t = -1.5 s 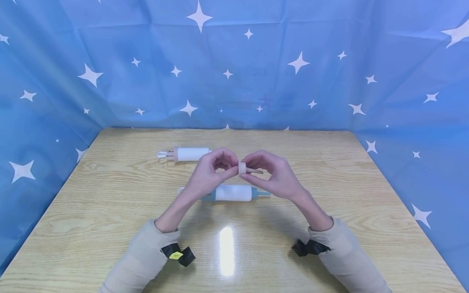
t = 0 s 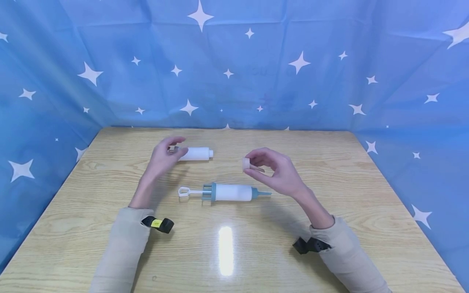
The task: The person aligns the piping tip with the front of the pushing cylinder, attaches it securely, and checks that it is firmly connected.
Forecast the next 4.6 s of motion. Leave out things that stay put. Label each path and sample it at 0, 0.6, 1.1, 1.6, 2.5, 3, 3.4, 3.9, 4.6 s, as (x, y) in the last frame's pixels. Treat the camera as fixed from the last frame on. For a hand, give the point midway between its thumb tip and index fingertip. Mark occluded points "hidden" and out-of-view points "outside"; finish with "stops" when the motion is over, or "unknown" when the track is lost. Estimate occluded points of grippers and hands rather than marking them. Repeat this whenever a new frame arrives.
pale pink piping tip: (249, 165) (250, 165) (251, 164) (256, 160) (259, 157) stops
white piping cylinder with pink collar: (191, 153) (191, 156) (191, 156) (196, 150) (221, 156) (224, 157) stops
left hand: (191, 145) (189, 156) (188, 159) (194, 152) (217, 159) (219, 159) stops
right hand: (253, 167) (254, 166) (255, 166) (260, 162) (263, 159) stops

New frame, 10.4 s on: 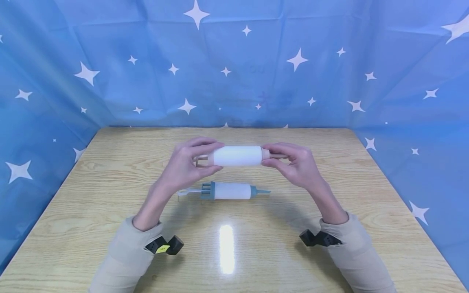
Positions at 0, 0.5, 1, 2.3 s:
pale pink piping tip: (269, 155) (270, 153) (272, 151) (257, 158)

